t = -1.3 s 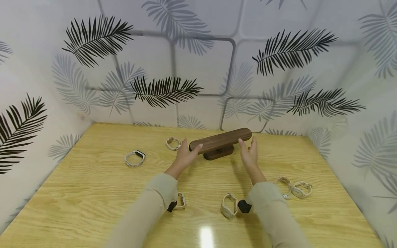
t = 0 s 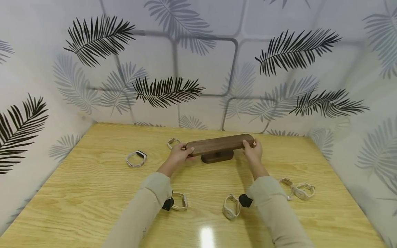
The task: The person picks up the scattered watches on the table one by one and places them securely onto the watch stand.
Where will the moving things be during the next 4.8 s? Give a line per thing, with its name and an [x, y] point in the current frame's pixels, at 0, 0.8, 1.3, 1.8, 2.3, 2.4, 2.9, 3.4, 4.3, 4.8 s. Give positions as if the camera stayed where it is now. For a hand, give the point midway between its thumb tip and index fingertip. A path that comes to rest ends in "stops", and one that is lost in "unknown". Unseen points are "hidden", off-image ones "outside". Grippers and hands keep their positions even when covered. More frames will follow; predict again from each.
dark wooden watch stand: [219, 146] [218, 153] [218, 159] [218, 165] stops
round white watch with cream strap: [179, 202] [179, 202] [179, 202] [179, 202] [179, 202] [179, 202] [179, 202] [184, 200] [189, 197] [195, 194]
left hand: [193, 144] [189, 147] [187, 151] [187, 155] [181, 153] [181, 158] [187, 186] [190, 195] [195, 192] [200, 189]
right hand: [248, 138] [248, 148] [250, 156] [251, 163] [253, 160] [252, 158] [237, 161] stops

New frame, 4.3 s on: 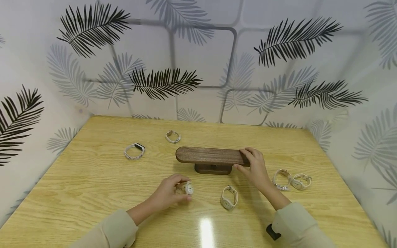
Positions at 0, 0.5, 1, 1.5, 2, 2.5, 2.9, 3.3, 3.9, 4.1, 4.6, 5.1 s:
round white watch with cream strap: [187, 188] [193, 186] [205, 178] [209, 182] [213, 191] [211, 176] [212, 177] [224, 176] [260, 178] [267, 174] [264, 163] [258, 159]
left hand: [194, 184] [198, 181] [208, 175] [210, 175] [209, 183] [209, 174] [210, 174] [205, 170] [198, 153] stops
right hand: [235, 155] [234, 155] [211, 171] [212, 175] [212, 176] [211, 173] [211, 174] [222, 174] [255, 175] [262, 171] [259, 162] [252, 157]

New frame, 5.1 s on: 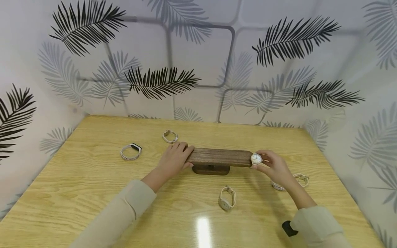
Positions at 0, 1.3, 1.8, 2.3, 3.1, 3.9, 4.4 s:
round white watch with cream strap: [256, 159] [247, 158] [245, 159] [245, 159] [241, 158] [228, 158] [223, 158]
right hand: [250, 157] [243, 157] [240, 156] [240, 156] [236, 156] [225, 156] [220, 156]

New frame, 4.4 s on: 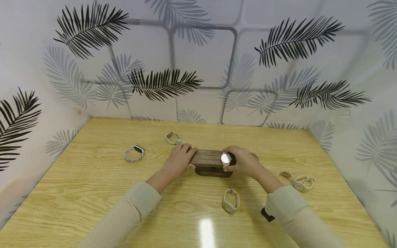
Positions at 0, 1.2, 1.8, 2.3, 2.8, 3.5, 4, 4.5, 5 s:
round white watch with cream strap: [230, 202] [230, 202] [230, 202] [226, 201] [225, 200] [220, 180] [223, 182] [241, 177] [263, 172]
left hand: [198, 155] [197, 155] [203, 161] [218, 183] [223, 193] [218, 178] [217, 177] [201, 157] [193, 155]
right hand: [223, 158] [219, 156] [228, 190] [227, 197] [223, 190] [218, 177] [220, 179] [236, 174] [257, 169]

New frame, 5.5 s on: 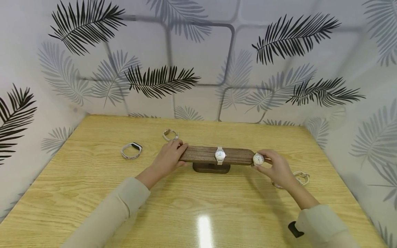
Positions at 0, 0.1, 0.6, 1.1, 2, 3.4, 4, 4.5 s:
round white watch with cream strap: [258, 160] [256, 158] [253, 156] [252, 156] [245, 155] [240, 156] [234, 156] [232, 155]
right hand: [252, 158] [250, 156] [248, 154] [246, 154] [241, 154] [237, 154] [230, 154] [228, 154]

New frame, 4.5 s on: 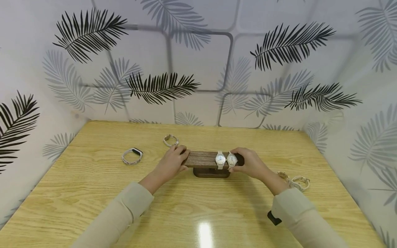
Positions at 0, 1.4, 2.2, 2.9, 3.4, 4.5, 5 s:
round white watch with cream strap: [299, 184] [296, 185] [283, 198] [228, 187] [216, 183] [175, 177] [169, 165]
left hand: [191, 157] [185, 162] [207, 179] [224, 179] [218, 179] [180, 174] [175, 163]
right hand: [228, 158] [290, 179] [278, 192] [228, 181] [218, 177] [237, 158] [237, 159]

